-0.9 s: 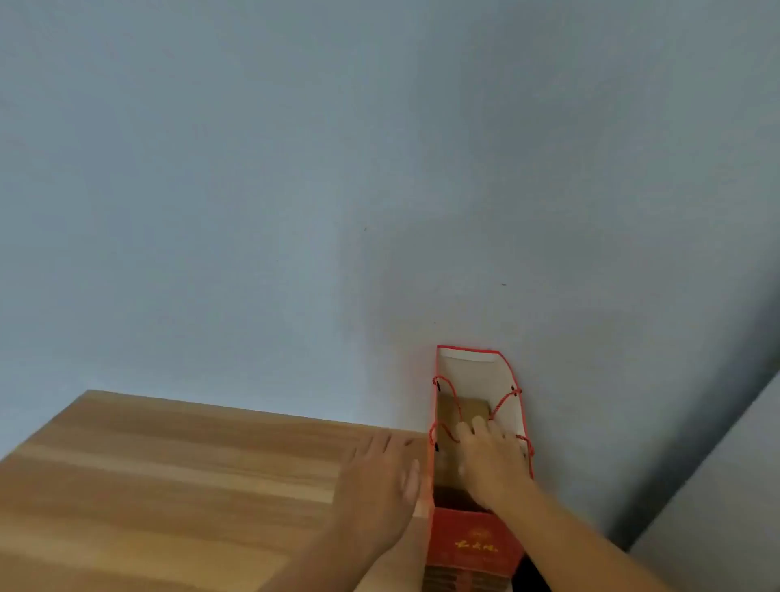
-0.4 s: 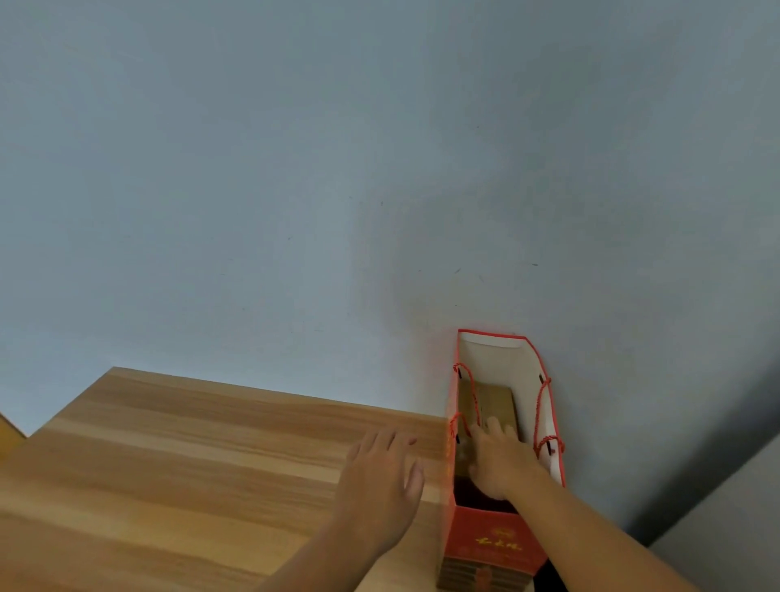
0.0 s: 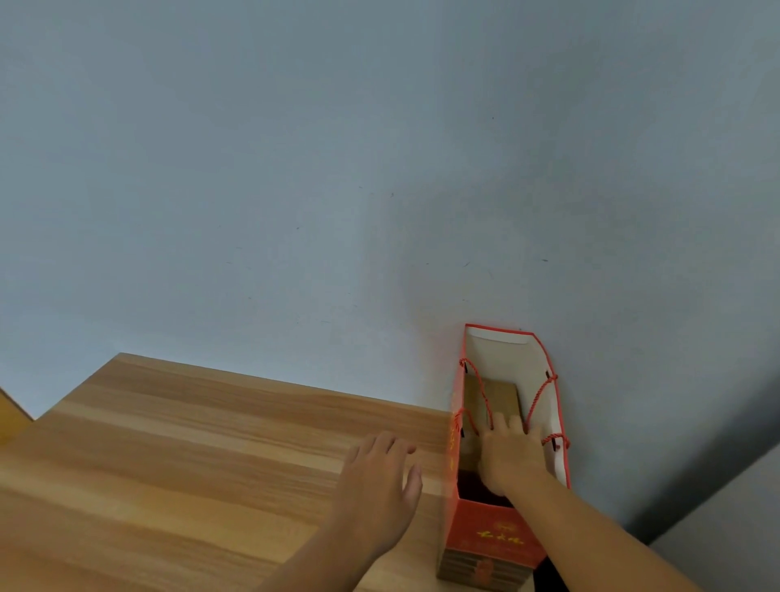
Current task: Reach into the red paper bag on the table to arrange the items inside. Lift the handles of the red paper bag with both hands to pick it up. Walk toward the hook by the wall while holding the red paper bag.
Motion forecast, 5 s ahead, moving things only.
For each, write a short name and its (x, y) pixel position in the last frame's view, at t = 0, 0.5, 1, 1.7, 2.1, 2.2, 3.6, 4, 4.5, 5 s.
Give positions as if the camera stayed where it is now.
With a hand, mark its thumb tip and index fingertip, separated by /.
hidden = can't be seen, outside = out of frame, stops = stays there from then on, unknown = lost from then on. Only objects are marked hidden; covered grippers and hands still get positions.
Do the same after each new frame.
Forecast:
red paper gift bag: (502, 470) (504, 475) (467, 502) (401, 549) (373, 558) (362, 555) hidden hidden outside outside
left hand: (423, 457)/(422, 435) (445, 432)/(444, 409) (521, 394)/(475, 337) (402, 402)/(419, 377) (350, 373)/(358, 351) (327, 369)/(334, 349) unknown
right hand: (490, 468)/(486, 425) (476, 407)/(478, 404) (474, 348)/(477, 356) (441, 398)/(440, 393) (399, 367)/(408, 376) (381, 362)/(387, 369) unknown

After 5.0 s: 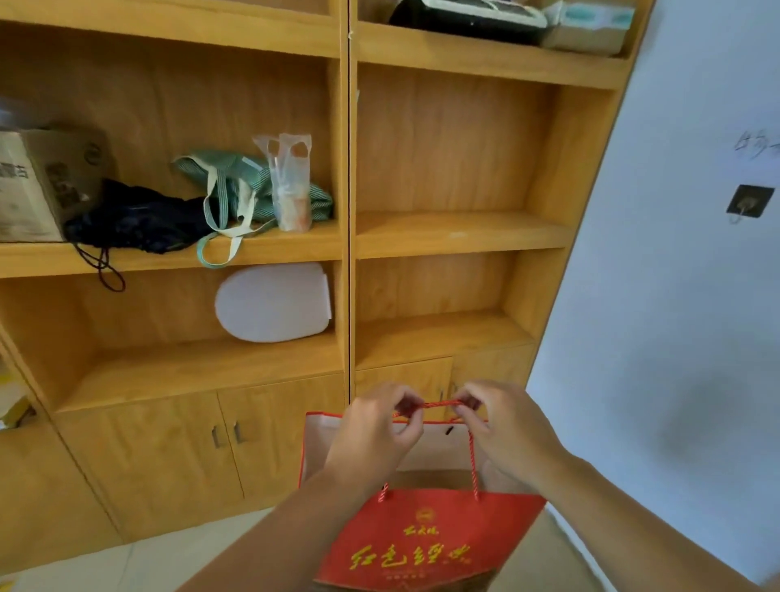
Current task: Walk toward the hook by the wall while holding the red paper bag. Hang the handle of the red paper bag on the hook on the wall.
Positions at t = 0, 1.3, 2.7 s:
red paper gift bag: (420, 525) (515, 327) (647, 268)
left hand: (420, 413)/(425, 406) (553, 284)/(559, 278) (697, 217)/(700, 213)
right hand: (451, 408)/(452, 411) (577, 294)/(578, 289) (728, 222)/(729, 221)

